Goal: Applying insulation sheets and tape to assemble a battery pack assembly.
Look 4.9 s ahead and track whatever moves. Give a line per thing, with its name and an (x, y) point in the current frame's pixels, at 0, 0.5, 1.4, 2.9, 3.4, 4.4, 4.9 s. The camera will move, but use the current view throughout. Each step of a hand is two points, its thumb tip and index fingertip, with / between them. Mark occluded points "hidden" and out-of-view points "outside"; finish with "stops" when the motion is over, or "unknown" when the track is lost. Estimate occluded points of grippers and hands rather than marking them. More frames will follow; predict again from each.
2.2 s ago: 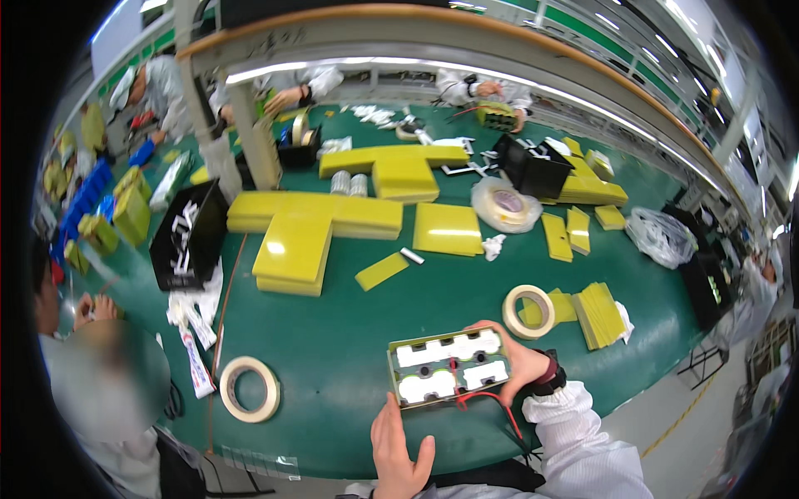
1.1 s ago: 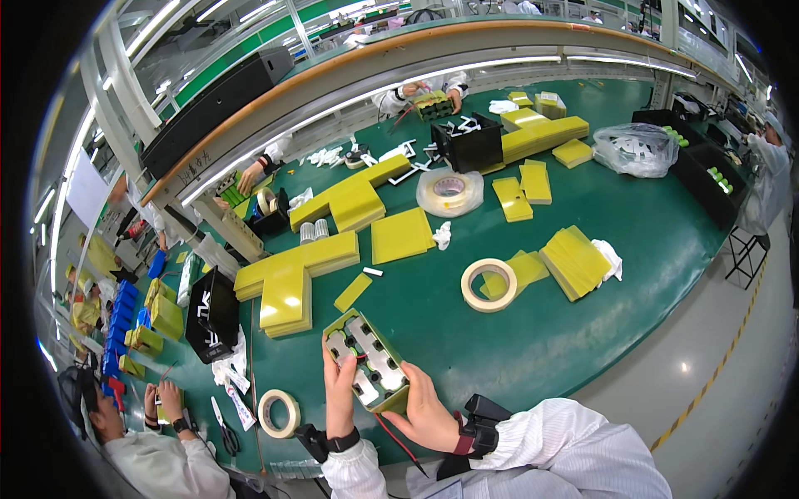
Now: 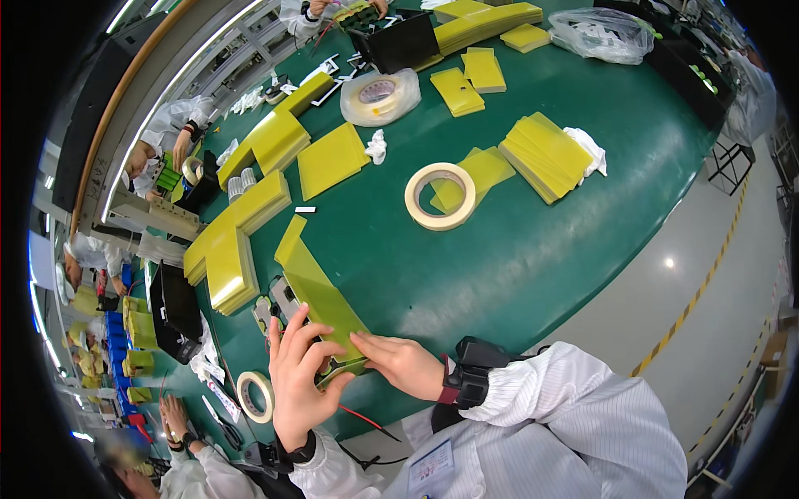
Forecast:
small strip of clear tape: hidden hidden hidden hidden hidden (387, 385) (369, 359)
left hand: (347, 375)/(338, 354) (361, 360)/(349, 344) (374, 331)/(368, 325) (358, 365)/(349, 353) (352, 371)/(343, 358) (353, 372)/(344, 358) unknown
right hand: (369, 364)/(351, 331) (375, 441)/(381, 434) (329, 425)/(329, 421) (393, 453)/(390, 449) (400, 402)/(390, 394) (411, 401)/(402, 396) (391, 366)/(374, 367)

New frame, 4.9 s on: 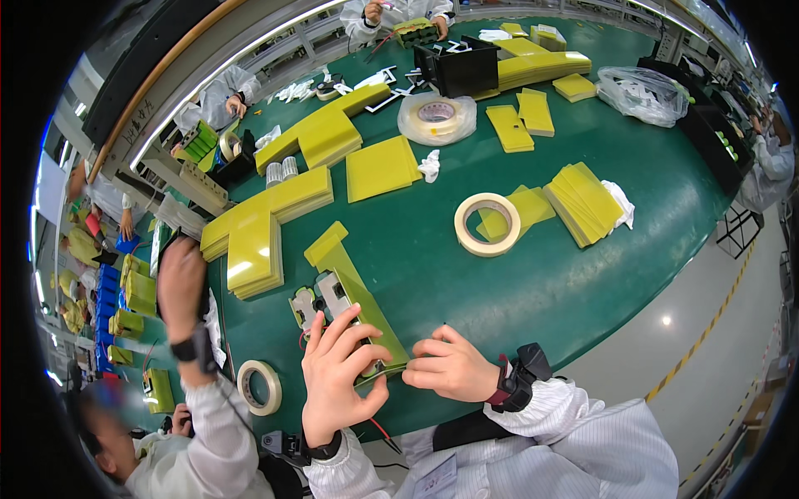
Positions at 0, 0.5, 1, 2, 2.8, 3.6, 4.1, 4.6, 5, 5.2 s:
small strip of clear tape: (399, 367) (399, 367) (405, 399) (393, 366) (387, 374) (383, 363) (384, 364) hidden hidden hidden
right hand: (419, 377)/(404, 376) (416, 382)/(412, 382) (417, 403)/(426, 406) (399, 374)/(403, 361) (399, 371)/(400, 367) (388, 358)/(393, 353) (386, 359)/(396, 348) (385, 340)/(391, 335) (389, 350)/(389, 342) (388, 354)/(387, 347)

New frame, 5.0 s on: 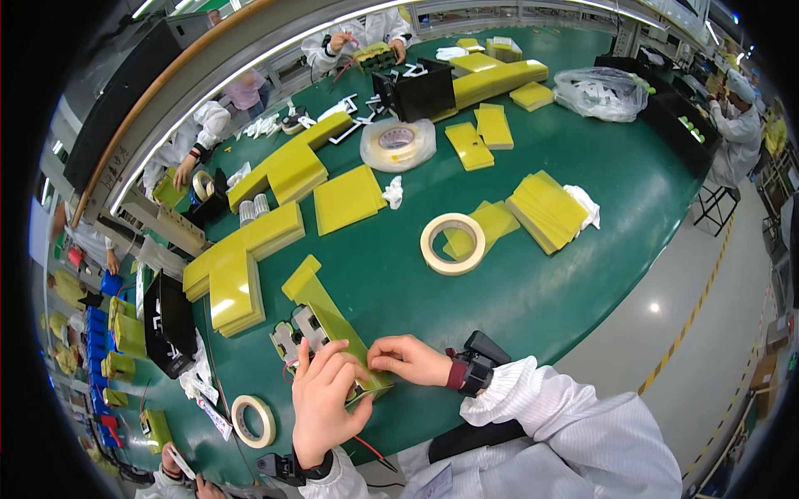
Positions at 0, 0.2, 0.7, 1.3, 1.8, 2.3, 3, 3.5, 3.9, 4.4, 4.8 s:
small strip of clear tape: hidden hidden hidden hidden hidden hidden hidden hidden hidden (408, 458) (362, 360)
left hand: (365, 396)/(359, 383) (366, 394)/(360, 381) (365, 392)/(359, 380) (370, 391)/(362, 379) (377, 395)/(369, 380) (326, 475)/(308, 468) (305, 480)/(302, 475) (289, 474)/(280, 475) (272, 481)/(278, 480) (397, 454)/(403, 451) (376, 416)/(320, 412)
right hand: (372, 372)/(371, 365) (371, 377)/(370, 370) (369, 377)/(374, 371) (369, 398)/(373, 373) (387, 393)/(392, 367) (393, 393)/(392, 341) (390, 413)/(383, 362) (381, 416)/(374, 369) (391, 425)/(382, 390) (430, 464)/(416, 469) (380, 299)/(387, 222)

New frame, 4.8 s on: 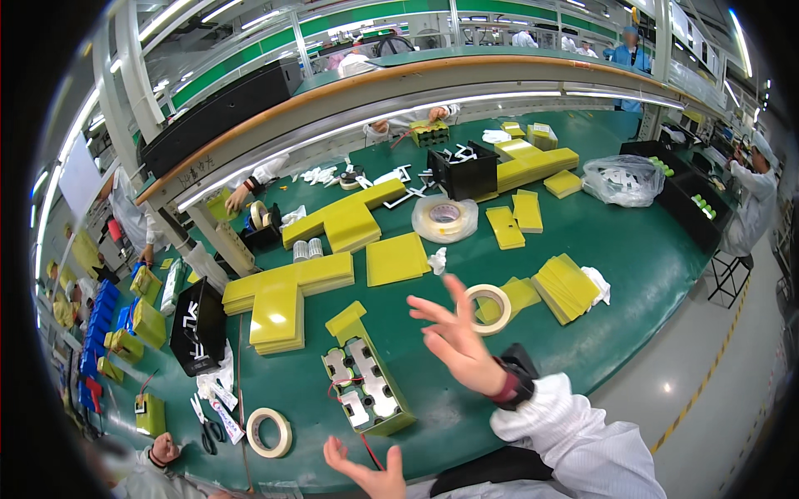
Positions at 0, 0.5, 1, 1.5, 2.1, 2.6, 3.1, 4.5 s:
battery pack with yellow insulation sheets: (365, 387) (362, 387) (362, 389) (355, 391) (364, 402) (367, 400) (383, 392) (376, 396)
small strip of clear tape: (391, 397) (370, 320) (374, 321) (367, 312) (414, 349) (412, 358) (423, 346) (403, 403)
left hand: (393, 448)/(341, 438) (409, 414)/(344, 417) (407, 416)/(346, 415) (391, 429)/(331, 416) (357, 446)/(321, 396) (369, 442)/(308, 390) (400, 402)/(397, 391) (401, 404)/(398, 393)
right hand: (423, 344)/(437, 285) (379, 324)/(374, 318) (386, 316)/(380, 320) (378, 325)/(371, 316) (424, 381)/(422, 354) (413, 401)/(425, 362) (423, 390)/(436, 354) (413, 408)/(417, 405)

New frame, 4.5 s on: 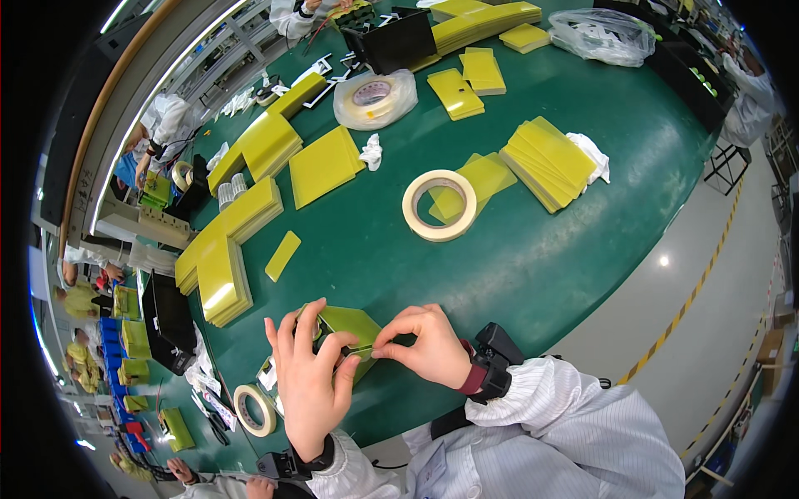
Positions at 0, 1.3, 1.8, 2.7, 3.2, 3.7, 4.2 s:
left hand: (354, 358)/(346, 345) (190, 483)/(148, 419) (358, 367)/(349, 338) (352, 367)/(340, 347) stops
right hand: (376, 353)/(380, 348) (381, 348)/(388, 338) (381, 347)/(382, 341) (372, 337)/(367, 335) stops

